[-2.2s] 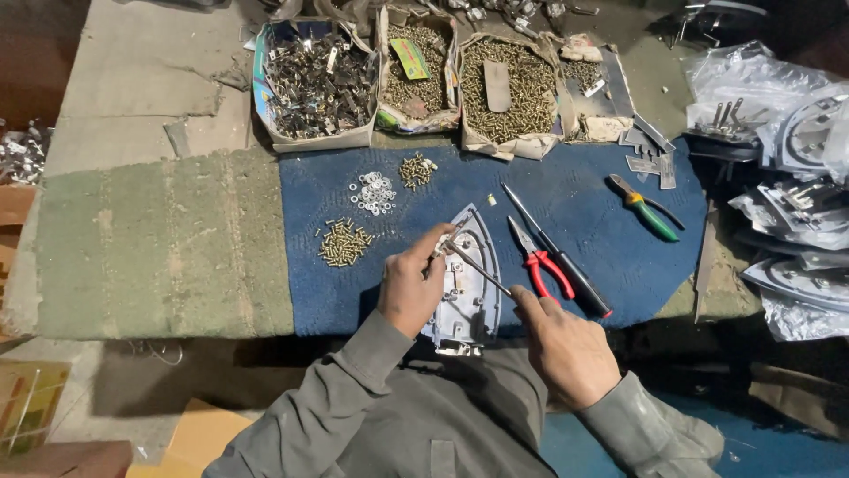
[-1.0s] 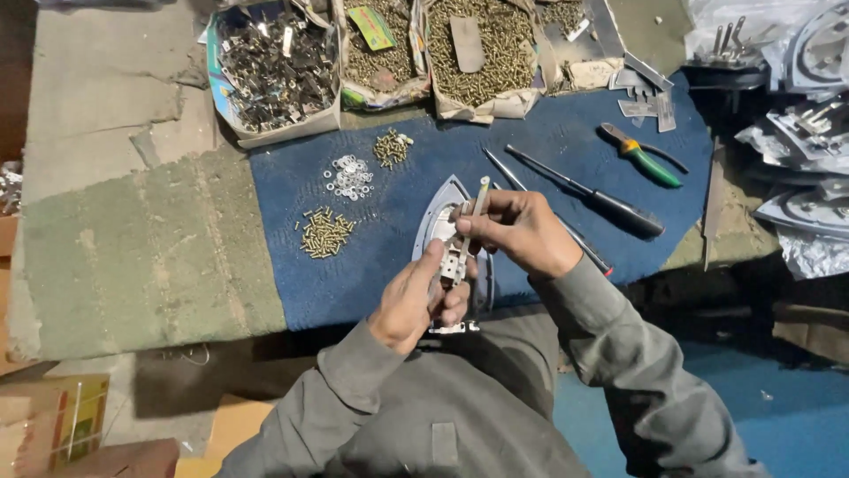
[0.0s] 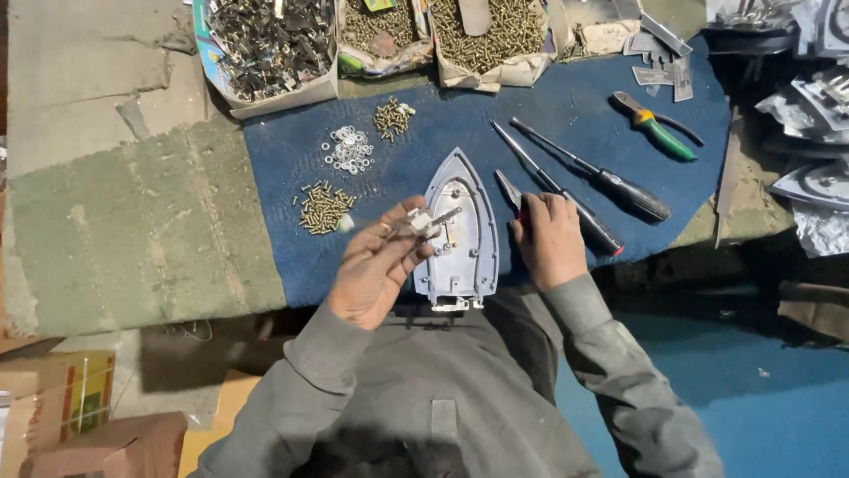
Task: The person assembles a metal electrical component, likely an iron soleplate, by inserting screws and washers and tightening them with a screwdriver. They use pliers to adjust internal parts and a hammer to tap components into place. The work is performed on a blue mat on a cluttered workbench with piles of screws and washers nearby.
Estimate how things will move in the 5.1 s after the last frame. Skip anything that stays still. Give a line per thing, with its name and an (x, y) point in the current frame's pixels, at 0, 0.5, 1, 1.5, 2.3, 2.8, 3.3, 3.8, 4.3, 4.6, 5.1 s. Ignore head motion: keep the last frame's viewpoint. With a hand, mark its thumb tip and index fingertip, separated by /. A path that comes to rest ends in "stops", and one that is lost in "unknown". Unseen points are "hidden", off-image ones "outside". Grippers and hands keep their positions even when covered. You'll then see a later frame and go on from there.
thermostat assembly with metal strip: (418, 223) (453, 251) (459, 269) (444, 200) (470, 241) (466, 225) (465, 269) (465, 275) (461, 266) stops
red-handled pliers: (523, 210) (520, 264) (524, 264) (533, 204) stops
left hand: (410, 233)/(417, 204) (453, 259)/(443, 224) (455, 238)/(446, 280) (436, 200)/(447, 199) (473, 314)/(470, 284) (484, 300)/(473, 288) (465, 297)/(460, 248) (457, 288)/(458, 278) (458, 282)/(452, 288) (459, 282)/(452, 289) (461, 279)/(448, 283)
right hand: (515, 221)/(529, 196) (513, 283)/(496, 250) (548, 283)/(514, 248) (528, 227)/(530, 185) (504, 207)/(506, 210) (503, 203)/(504, 201) (472, 238)/(479, 240) (463, 240)/(467, 233) (458, 225)/(463, 205) (465, 210)/(465, 198) (458, 196)/(463, 188)

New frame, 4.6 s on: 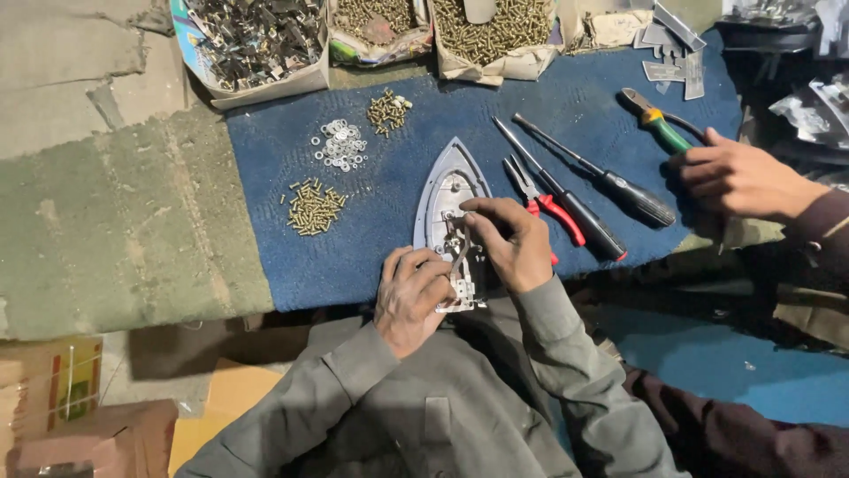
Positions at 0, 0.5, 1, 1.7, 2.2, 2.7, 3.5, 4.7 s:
black screwdriver with red cap: (560, 191) (560, 191) (560, 191) (560, 191) (560, 191) (670, 213) (561, 297) (566, 208)
left hand: (455, 289)/(448, 296) (457, 286)/(444, 290) (482, 287)/(467, 289) (462, 275)/(454, 284) (464, 274)/(457, 285) (460, 277)/(455, 282) (453, 283)/(454, 280) (455, 296)/(450, 286)
right hand: (464, 215)/(463, 203) (457, 201)/(462, 192) (347, 202)/(349, 195) (472, 267)/(470, 262) (499, 251)/(512, 229) (678, 224)/(729, 206) (497, 287)/(508, 278) (698, 103)/(709, 105)

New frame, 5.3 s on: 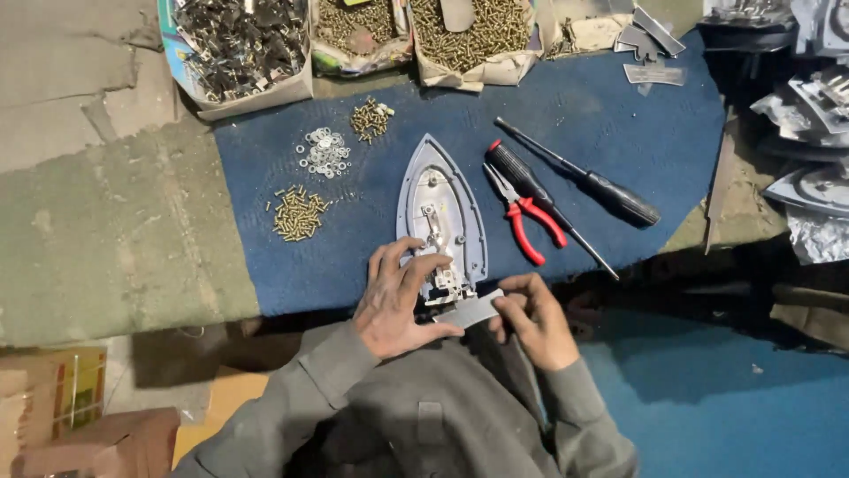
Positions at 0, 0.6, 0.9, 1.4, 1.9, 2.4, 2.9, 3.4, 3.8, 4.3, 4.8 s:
thermostat assembly with metal strip: (444, 270) (445, 269) (444, 270) (441, 273) (447, 271) (447, 274) (448, 275) (448, 271) (452, 272) (456, 276) (465, 266)
black screwdriver with red cap: (549, 207) (549, 207) (549, 207) (549, 207) (549, 207) (618, 173) (566, 291) (625, 277) (551, 287) (527, 277) (531, 261)
small flat metal plate: (471, 309) (453, 301) (452, 301) (451, 304) (458, 300) (456, 300) (459, 303) (460, 298) (465, 296) (467, 300) (477, 289)
left hand: (462, 334)/(448, 258) (449, 309)/(449, 248) (448, 308)/(445, 254) (457, 323)/(447, 252) (457, 311)/(448, 248) (452, 320)/(453, 229) (453, 312)/(461, 225) (457, 309)/(465, 227) (450, 317)/(468, 232) (470, 316)/(465, 234) (470, 303)/(472, 226)
right hand: (503, 300)/(503, 286) (469, 305)/(486, 248) (467, 308)/(476, 259) (467, 309)/(477, 262) (499, 275)/(504, 244) (592, 211)/(601, 192) (523, 289)/(531, 284) (541, 269)/(570, 262) (488, 285)/(512, 277) (519, 312)/(517, 222) (518, 312)/(509, 269)

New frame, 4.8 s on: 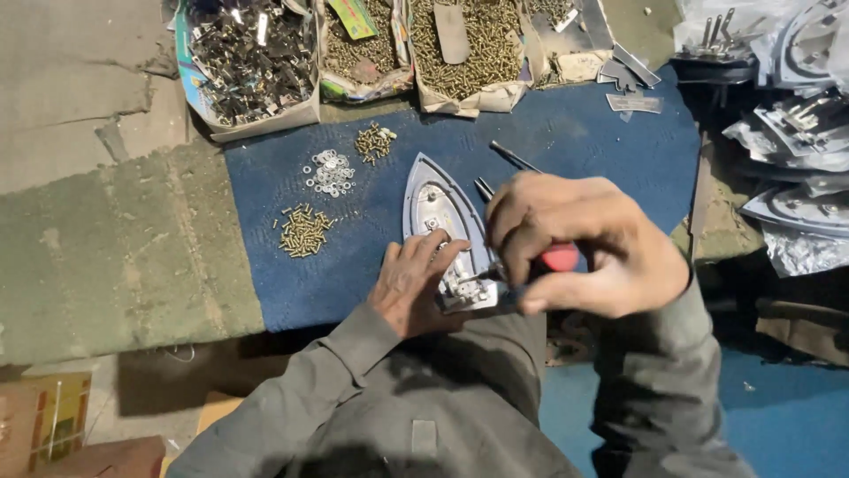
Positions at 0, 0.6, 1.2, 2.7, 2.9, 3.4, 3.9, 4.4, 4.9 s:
black screwdriver with red cap: (524, 264) (563, 256) (573, 251) (647, 295) (631, 290) (597, 263) (584, 278) (574, 289) (542, 254)
left hand: (464, 316)/(465, 241) (482, 312)/(469, 239) (456, 293)/(480, 233) (439, 322)/(441, 281) (475, 332)/(461, 255) (470, 315)/(467, 253) (472, 316)/(463, 267) (475, 315)/(466, 260) (483, 307)/(469, 240)
right hand: (514, 308)/(504, 271) (542, 269)/(516, 256) (554, 281)/(564, 300) (625, 266)/(614, 305) (618, 253)/(615, 297) (587, 223)/(577, 269) (693, 247)/(651, 282) (598, 347)/(574, 328) (529, 276)/(525, 281)

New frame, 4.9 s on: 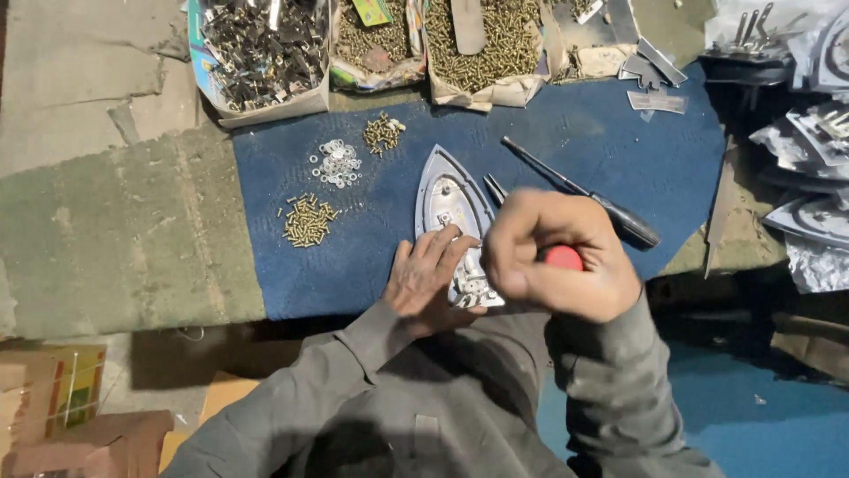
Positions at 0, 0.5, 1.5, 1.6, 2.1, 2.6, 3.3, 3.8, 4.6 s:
blue-rimmed iron soleplate: (458, 228) (454, 224) (483, 256) (484, 253) (477, 246) (476, 248) (483, 252) (479, 248) (472, 219)
thermostat assembly with metal strip: (467, 278) (465, 270) (520, 258) (520, 258) (516, 248) (520, 249) (522, 263) (522, 263) (476, 265)
red-handled pliers: (499, 194) (499, 194) (549, 315) (531, 308) (529, 264) (536, 277) (541, 301) (618, 263) (572, 297)
black screwdriver with red cap: (544, 263) (754, 201) (638, 175) stops
small flat metal plate: (480, 301) (484, 290) (543, 265) (543, 265) (543, 265) (543, 265) (543, 265) (543, 265) (486, 290)
left hand: (485, 309)/(474, 239) (472, 312)/(464, 223) (463, 292)/(466, 242) (468, 288)/(465, 240) (485, 254)/(474, 244) (472, 249)/(460, 249) (464, 291)/(470, 239) (447, 264)/(458, 208) (488, 292)/(478, 278)
right hand: (524, 290)/(521, 293) outside/(821, 194) (533, 314)/(530, 334) (517, 312)/(516, 337) (517, 288)/(504, 326) (520, 316)/(520, 311) (513, 312)/(518, 315) (574, 245)/(566, 262) (546, 293)/(532, 283)

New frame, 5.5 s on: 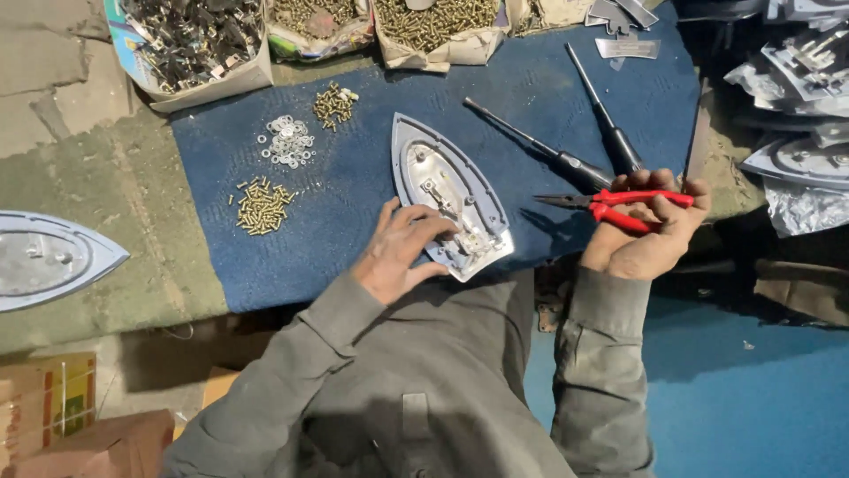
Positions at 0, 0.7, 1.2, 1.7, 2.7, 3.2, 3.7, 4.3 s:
blue-rimmed iron soleplate: (448, 198) (432, 186) (433, 183) (431, 183) (429, 186) (449, 196) (450, 199) (442, 196)
thermostat assembly with metal strip: (463, 239) (443, 229) (447, 228) (445, 229) (443, 232) (474, 232) (477, 235) (467, 234)
red-handled pliers: (604, 204) (539, 207) (499, 308) (481, 298) (542, 257) (576, 203) (583, 213) (512, 263)
small flat metal plate: (486, 259) (474, 252) (475, 243) stops
left hand: (449, 270)/(454, 227) (459, 250)/(447, 248) (458, 261)/(438, 205) (463, 263)/(445, 181) (427, 275)/(430, 232) (474, 266)/(476, 252) (471, 248)/(472, 250) (461, 267)/(456, 243)
right hand: (653, 201)/(685, 188) (534, 219)/(548, 190) (496, 309)/(481, 303) (487, 288)/(458, 286) (556, 275)/(554, 245) (594, 179)/(634, 160) (582, 201)/(622, 201) (537, 262)/(580, 254)

